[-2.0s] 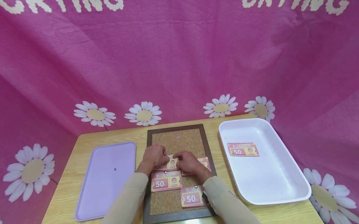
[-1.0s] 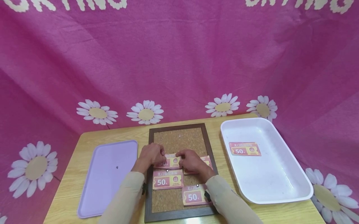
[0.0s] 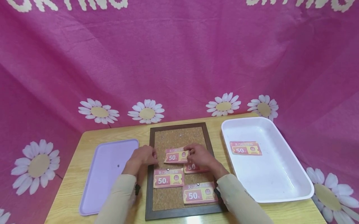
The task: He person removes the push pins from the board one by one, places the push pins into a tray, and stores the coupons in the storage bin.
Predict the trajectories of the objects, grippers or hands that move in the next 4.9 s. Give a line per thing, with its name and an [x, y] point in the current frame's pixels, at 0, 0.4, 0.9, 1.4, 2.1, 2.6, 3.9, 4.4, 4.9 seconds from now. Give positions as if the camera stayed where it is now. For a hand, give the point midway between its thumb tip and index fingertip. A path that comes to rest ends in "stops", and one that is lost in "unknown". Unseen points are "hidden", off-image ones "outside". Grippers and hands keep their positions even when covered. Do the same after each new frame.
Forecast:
pink and yellow 50 coupon: [177, 156] [183, 156] [191, 156] [199, 151] [212, 146] [230, 136] [240, 147] stops
small metal push pin: hidden hidden [138, 168] [131, 170] [123, 172] [121, 173] [120, 174] [121, 175] hidden
left hand: [159, 159] [151, 161] [140, 164] [133, 164] [125, 168] [123, 169] [124, 170] [124, 171] [127, 168]
right hand: [188, 152] [193, 150] [200, 147] [209, 143] [226, 138] [246, 130] [253, 146] stops

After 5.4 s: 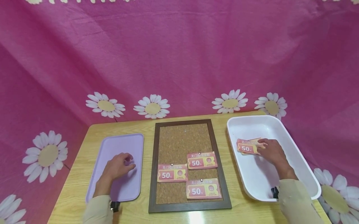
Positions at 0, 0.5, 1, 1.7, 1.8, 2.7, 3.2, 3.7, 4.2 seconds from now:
left hand: [138, 161] [143, 161] [149, 162] [161, 160] [163, 160] [178, 159] [185, 159] [191, 157] [196, 155]
right hand: [258, 144] [254, 141] [247, 140] [234, 140] [231, 140] [212, 144] [209, 149] [208, 153] [209, 155]

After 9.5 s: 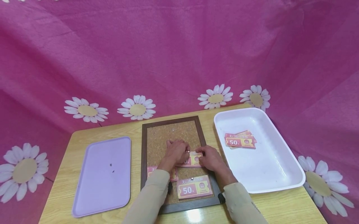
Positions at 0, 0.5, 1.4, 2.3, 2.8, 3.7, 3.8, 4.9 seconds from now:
pink and yellow 50 coupon: [192, 159] [192, 159] [191, 159] [193, 156] [198, 153] [211, 144] [213, 143] [228, 135]
small metal push pin: [189, 152] hidden hidden hidden hidden hidden hidden [122, 165]
left hand: [189, 150] [190, 150] [189, 150] [178, 151] [169, 150] [149, 153] [147, 153] [124, 159]
right hand: [200, 153] [200, 153] [200, 153] [202, 149] [206, 146] [220, 138] [222, 137] [237, 130]

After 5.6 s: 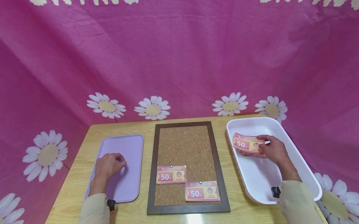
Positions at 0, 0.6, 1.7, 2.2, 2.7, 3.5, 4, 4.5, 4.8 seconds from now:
pink and yellow 50 coupon: [248, 144] [250, 149] stops
left hand: [129, 160] [127, 163] [128, 165] [127, 164] [130, 161] [142, 161] [146, 161] [151, 162] [154, 163]
right hand: [258, 140] [258, 144] [259, 150] [260, 146] [253, 141] [237, 141] [228, 142] [217, 144] [209, 148]

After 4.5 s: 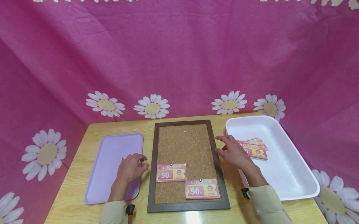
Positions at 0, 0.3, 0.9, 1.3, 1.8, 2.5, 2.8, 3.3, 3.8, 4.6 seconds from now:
left hand: [151, 160] [154, 161] [160, 163] [163, 163] [168, 164] [172, 163] stops
right hand: [217, 143] [209, 147] [199, 153] [195, 156] [190, 161] [185, 166] stops

